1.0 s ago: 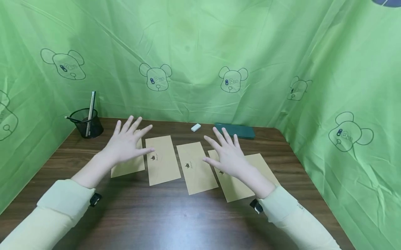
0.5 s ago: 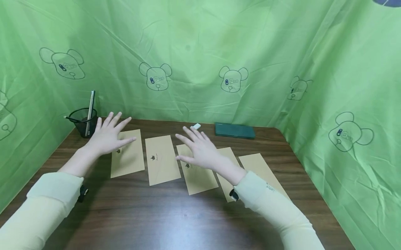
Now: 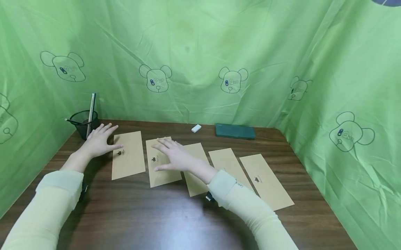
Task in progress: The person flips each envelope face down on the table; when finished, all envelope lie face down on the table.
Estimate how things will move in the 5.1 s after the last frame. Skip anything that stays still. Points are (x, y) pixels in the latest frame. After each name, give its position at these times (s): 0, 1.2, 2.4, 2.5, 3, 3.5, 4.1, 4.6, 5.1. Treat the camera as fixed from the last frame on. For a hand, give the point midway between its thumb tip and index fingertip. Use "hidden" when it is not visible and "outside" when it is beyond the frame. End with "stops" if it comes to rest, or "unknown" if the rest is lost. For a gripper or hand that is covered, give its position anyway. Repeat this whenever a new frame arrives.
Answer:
brown paper envelope: (128, 155) (128, 155) (128, 155) (128, 154) (128, 153) (130, 153) (132, 147) (129, 150) (131, 153)
left hand: (117, 136) (116, 142) (115, 139) (114, 138) (113, 138) (113, 135) (112, 128) (117, 126) (124, 131)
right hand: (150, 158) (143, 175) unknown

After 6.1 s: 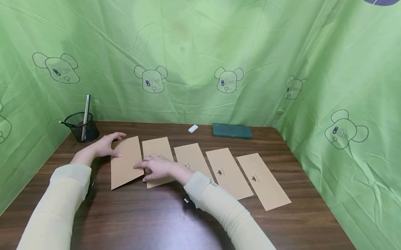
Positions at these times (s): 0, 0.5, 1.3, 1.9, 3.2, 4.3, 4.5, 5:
brown paper envelope: (160, 162) (160, 162) (160, 162) (160, 162) (159, 160) (162, 153) (162, 152) (160, 156)
left hand: (121, 145) (120, 146) (141, 145) (145, 149) (141, 143) (147, 129) (149, 127) (154, 130)
right hand: (135, 176) (137, 184) (161, 171) (171, 173) (168, 171) (162, 155) (164, 155) (168, 162)

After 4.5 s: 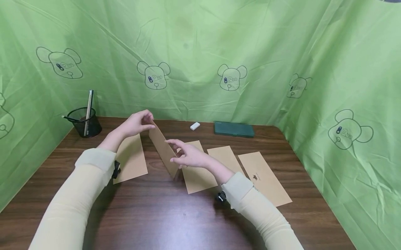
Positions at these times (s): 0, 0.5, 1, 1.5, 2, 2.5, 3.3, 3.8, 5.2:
brown paper envelope: (164, 149) (162, 153) (163, 155) (162, 159) stops
left hand: (151, 124) (156, 127) (149, 140) (148, 144) (148, 144) (161, 139) (182, 152) (181, 153) (185, 138)
right hand: (166, 152) (170, 159) (170, 163) (168, 173) (168, 172) (185, 167) (207, 177) (208, 178) (199, 162)

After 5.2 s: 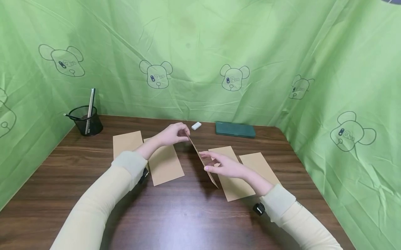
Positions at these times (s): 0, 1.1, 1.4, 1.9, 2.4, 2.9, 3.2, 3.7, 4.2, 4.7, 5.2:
brown paper envelope: (203, 160) (206, 155) (203, 159) (200, 164) (201, 167) stops
left hand: (187, 138) (189, 135) (188, 143) (186, 149) (186, 152) (195, 147) (205, 151) (214, 156) (214, 158) (215, 155) (216, 152)
right hand: (201, 162) (212, 153) (210, 158) (210, 169) (209, 172) (218, 169) (228, 176) (238, 186) (241, 186) (240, 186) (238, 182)

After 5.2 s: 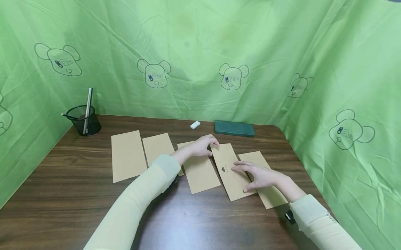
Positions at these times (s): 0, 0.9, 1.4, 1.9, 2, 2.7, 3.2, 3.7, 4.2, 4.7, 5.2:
brown paper envelope: (232, 172) (239, 167) (246, 162) (243, 165) (242, 167) (238, 175) (237, 177) stops
left hand: (215, 151) (222, 141) (227, 135) (223, 148) (222, 149) (221, 158) (220, 160) (225, 159) (238, 161) (244, 171) (244, 172)
right hand: (238, 181) (234, 159) (245, 154) (246, 157) (246, 159) (239, 170) (239, 171) (248, 167) (263, 170) (265, 163) (261, 161)

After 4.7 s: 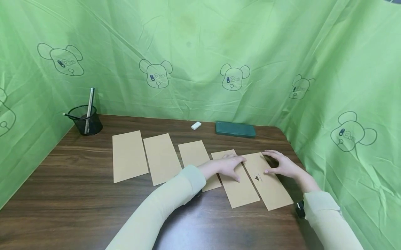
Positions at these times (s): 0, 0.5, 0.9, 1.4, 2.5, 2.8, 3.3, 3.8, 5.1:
brown paper envelope: (266, 181) (266, 181) (265, 181) (264, 183) (267, 180) (267, 182) (268, 181) (273, 175) (274, 176)
left hand: (244, 171) (243, 172) (243, 172) (243, 174) (246, 161) (244, 160) (245, 157) (250, 150) (246, 169)

